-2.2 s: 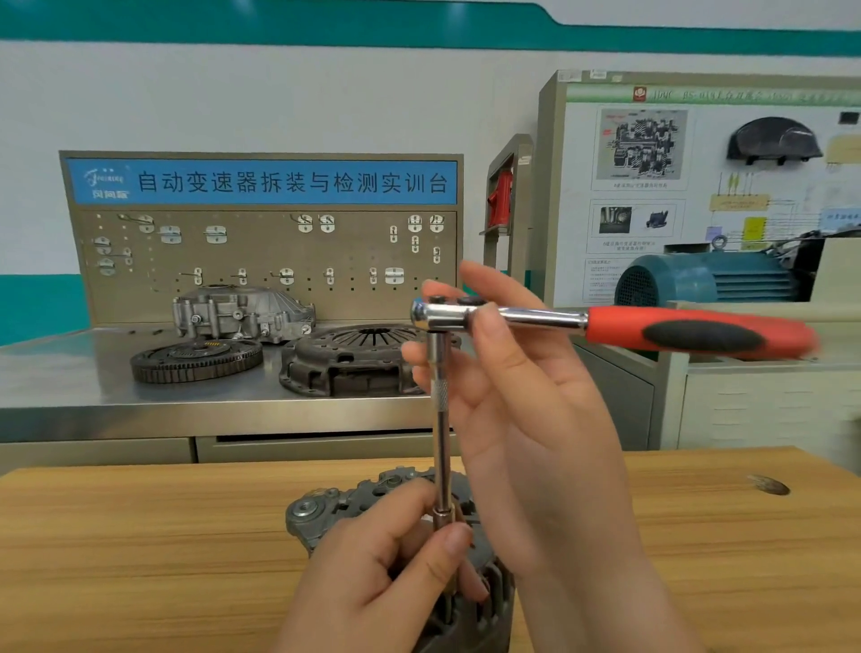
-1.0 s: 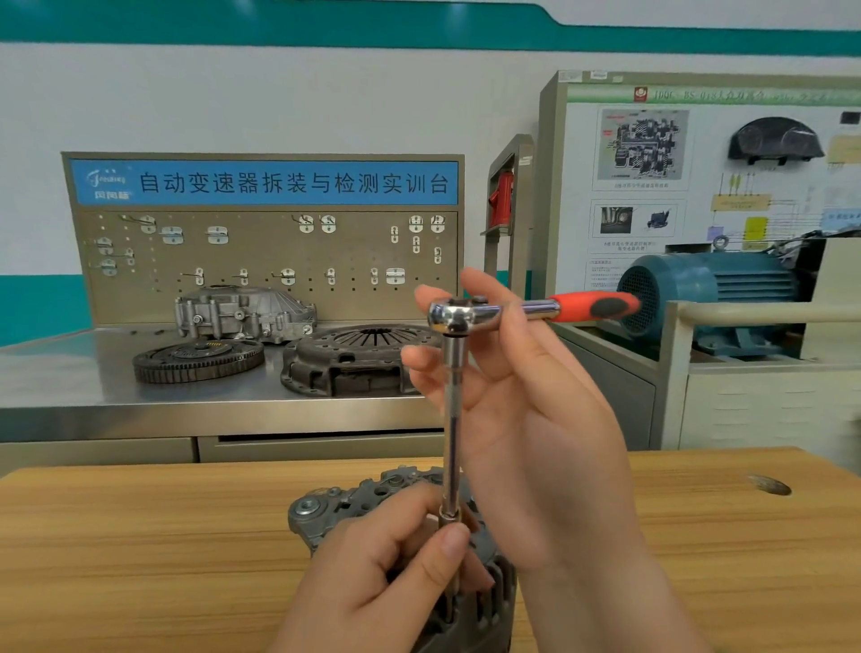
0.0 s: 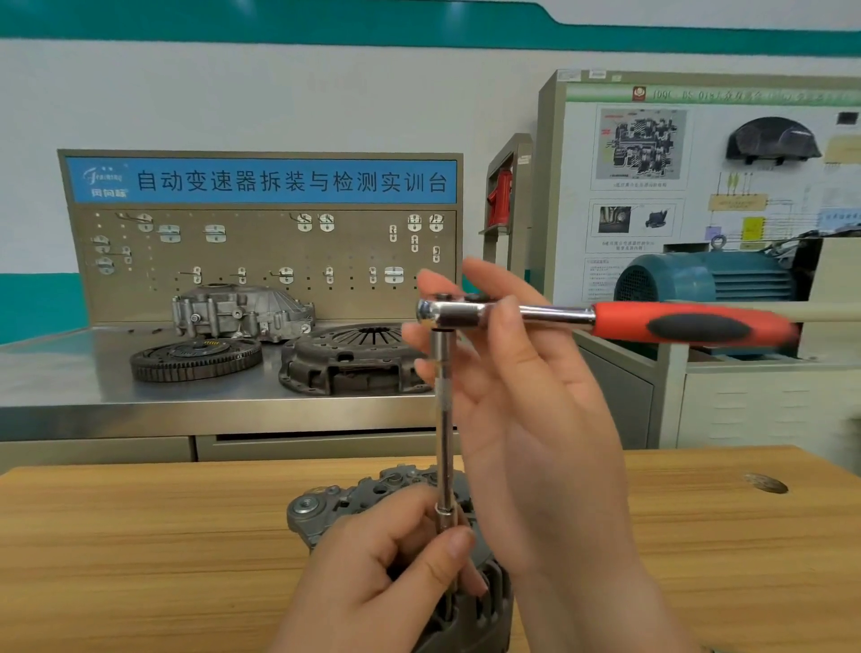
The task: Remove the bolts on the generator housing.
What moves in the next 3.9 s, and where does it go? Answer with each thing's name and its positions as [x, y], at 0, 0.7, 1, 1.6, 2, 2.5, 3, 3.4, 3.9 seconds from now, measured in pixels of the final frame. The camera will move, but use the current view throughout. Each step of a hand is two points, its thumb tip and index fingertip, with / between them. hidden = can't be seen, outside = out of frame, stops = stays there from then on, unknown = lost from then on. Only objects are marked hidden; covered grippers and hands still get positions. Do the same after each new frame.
red-handled ratchet wrench with extension and socket: [522, 314] [489, 314] [524, 319] [525, 317] [523, 318] [517, 313] [500, 309] [490, 312] [489, 311]
left hand: [463, 544]/[482, 506] [475, 537]/[486, 494] [469, 546]/[478, 520] [471, 540]/[482, 503] [463, 547]/[474, 514] [466, 545]/[483, 500] [473, 538]/[484, 504] [470, 534]/[484, 488] [472, 529]/[484, 500]
right hand: [492, 310]/[449, 275] [510, 303]/[449, 273] [477, 322]/[453, 279] [478, 317]/[454, 273] [456, 314]/[445, 279] [473, 318]/[447, 273] [500, 309]/[452, 274] [511, 298]/[450, 268] [513, 303]/[448, 273]

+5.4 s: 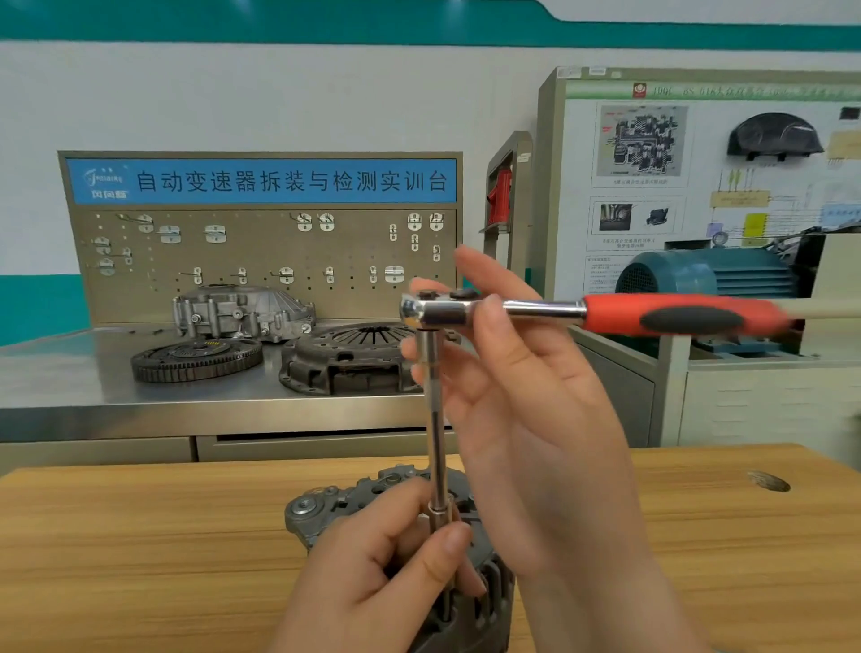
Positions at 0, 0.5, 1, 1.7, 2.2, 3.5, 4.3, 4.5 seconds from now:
red-handled ratchet wrench with extension and socket: [514, 310] [499, 309] [491, 311] [487, 309] [496, 309] [523, 313] stops
right hand: [477, 319]/[437, 271] [500, 309]/[448, 270] [492, 313]/[439, 271] [493, 315]/[461, 279] [488, 315]/[464, 263] [468, 320]/[451, 266] [475, 319]/[458, 263] [486, 314]/[454, 253]

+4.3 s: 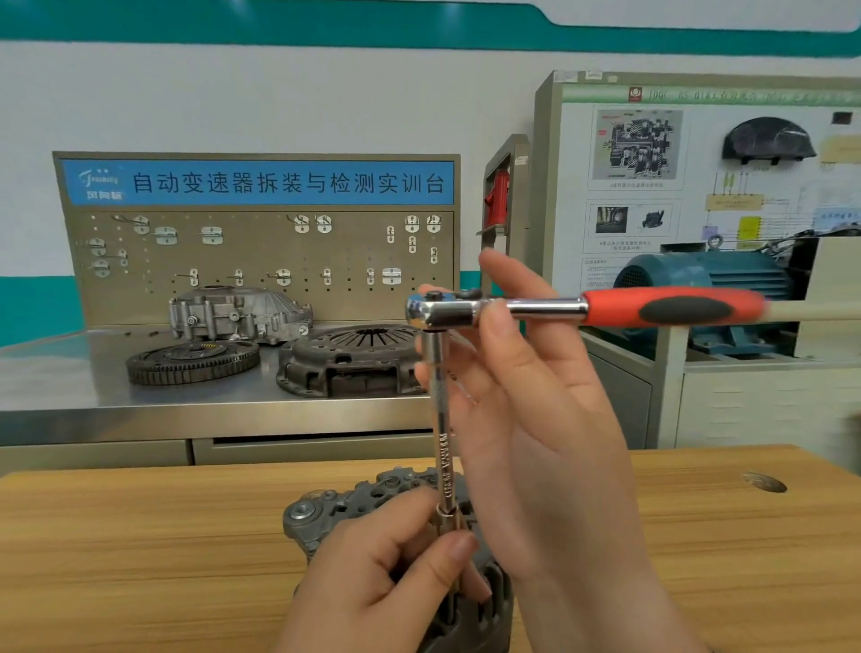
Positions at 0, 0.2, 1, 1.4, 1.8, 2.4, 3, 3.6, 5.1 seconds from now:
red-handled ratchet wrench with extension and socket: [517, 310] [521, 313] [514, 313] [477, 314] [495, 314] [484, 313] [521, 320] [522, 319] [508, 316]
left hand: [469, 540]/[486, 494] [468, 552]/[483, 499] [462, 549]/[477, 506] [468, 556]/[484, 519] [477, 548]/[484, 492] [470, 551]/[486, 506] [474, 560]/[481, 513] [474, 566]/[479, 513] [475, 564]/[480, 524]
right hand: [479, 321]/[461, 266] [489, 317]/[457, 256] [461, 328]/[446, 280] [489, 319]/[446, 273] [521, 298]/[453, 267] [510, 317]/[442, 271] [451, 316]/[438, 269] [491, 322]/[441, 269] [458, 323]/[442, 281]

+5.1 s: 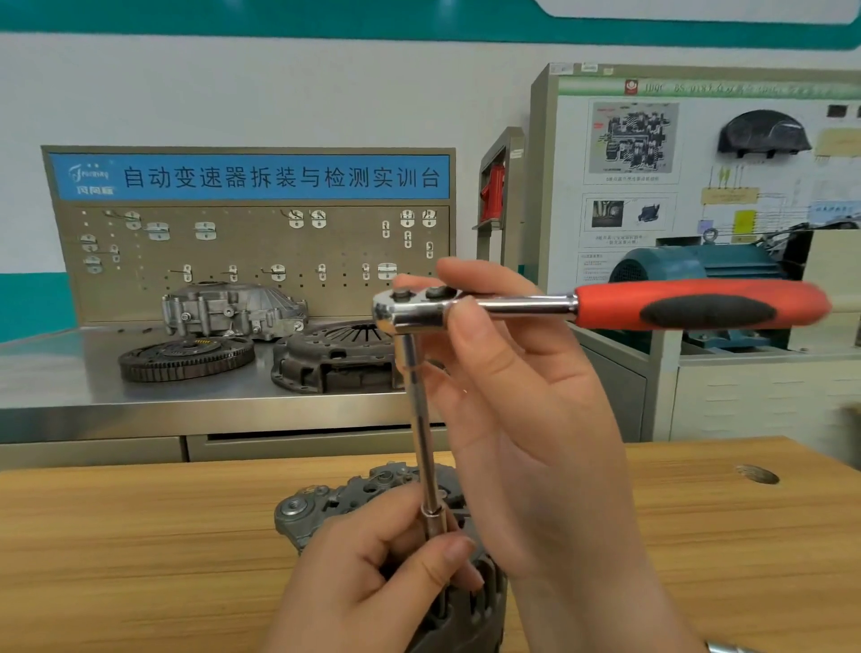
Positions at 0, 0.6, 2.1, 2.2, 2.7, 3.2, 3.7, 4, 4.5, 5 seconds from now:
red-handled ratchet wrench with extension and socket: [498, 307] [507, 307] [506, 305] [511, 304] [497, 316] [465, 291] [342, 251] [338, 259] [350, 245] [359, 244]
long thin housing bolt: hidden hidden hidden hidden hidden hidden outside [420, 650] [607, 646] outside
left hand: [465, 558]/[471, 518] [468, 557]/[471, 509] [466, 544]/[474, 507] [469, 545]/[472, 498] [458, 566]/[473, 503] [452, 520]/[473, 531] [383, 467]/[417, 488] [379, 470]/[410, 497] [406, 480]/[438, 519] [415, 506]/[449, 530]
right hand: [445, 314]/[427, 271] [453, 311]/[442, 270] [445, 312]/[443, 278] [455, 307]/[441, 278] [426, 324]/[411, 290] [485, 274]/[436, 288] [407, 607]/[449, 586] [402, 583]/[433, 589] [553, 540]/[546, 547] outside

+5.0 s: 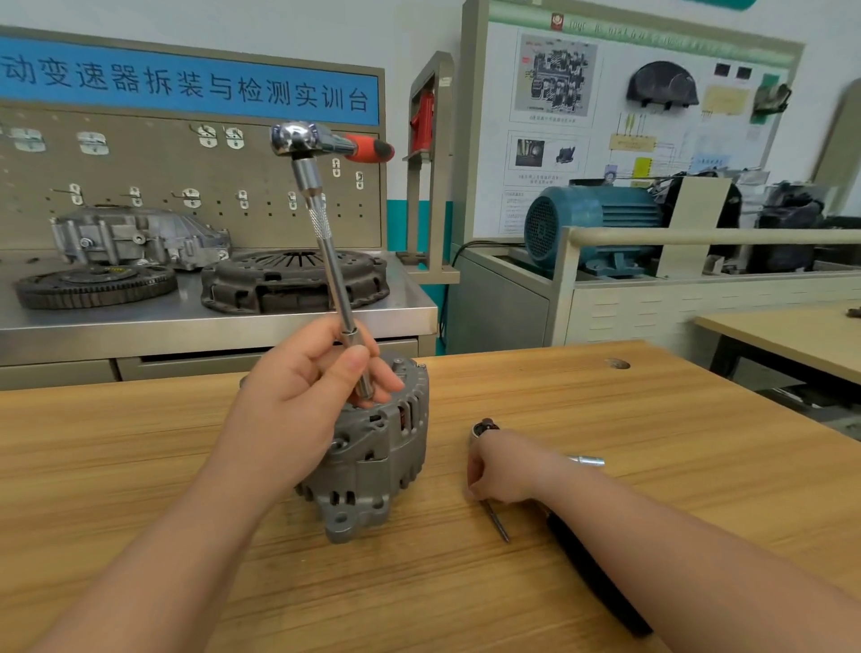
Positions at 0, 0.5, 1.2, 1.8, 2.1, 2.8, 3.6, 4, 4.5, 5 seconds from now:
red-handled ratchet wrench with extension and socket: [313, 141] [309, 152] [266, 203] [309, 222] [313, 223] [377, 224] [393, 227] [365, 236] [393, 227] [399, 230]
left hand: [361, 343]/[386, 348] [354, 348]/[372, 351] [363, 366]/[373, 362] [356, 382]/[371, 376] [349, 386]/[365, 381] [345, 388]/[366, 386] [348, 389]/[372, 371] [343, 394]/[368, 389] [365, 373]/[381, 377] [391, 389]/[391, 375]
right hand: [464, 491]/[468, 483] [433, 390]/[418, 337] [396, 440]/[399, 371] [394, 470]/[366, 413] [394, 458]/[369, 413] [351, 229]/[306, 188] [373, 197]/[357, 213] [313, 203]/[318, 216] [378, 206]/[347, 219] [345, 216]/[330, 214]

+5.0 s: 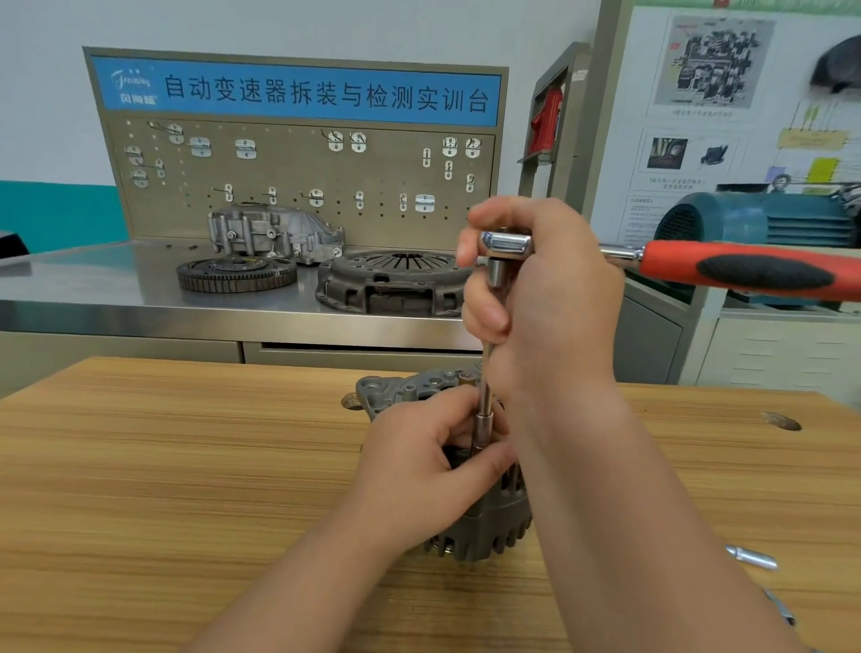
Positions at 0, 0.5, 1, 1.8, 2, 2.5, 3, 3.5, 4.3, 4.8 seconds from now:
red-handled ratchet wrench with extension and socket: [552, 248] [570, 250] [562, 244] [564, 247] [559, 242] [534, 244] [585, 270] [568, 249] [546, 245] [569, 253]
gray metal generator (alternator): [451, 470] [451, 470] [451, 470] [465, 462] [467, 461] stops
left hand: [516, 439]/[513, 416] [523, 431]/[522, 430] [437, 387]/[443, 354] [420, 400]/[445, 394] [421, 398]/[446, 393] [432, 363]/[448, 359] [501, 419]/[511, 421] [509, 411]/[523, 420] [516, 423]/[509, 443] [515, 421]/[532, 436]
right hand: [488, 228]/[474, 226] [495, 238]/[503, 243] [513, 200]/[468, 245] [496, 240]/[510, 263] [493, 236]/[516, 261] [474, 217]/[456, 252] [552, 203]/[507, 221] [544, 217]/[489, 206] [560, 231]/[503, 210] [516, 254]/[513, 202]

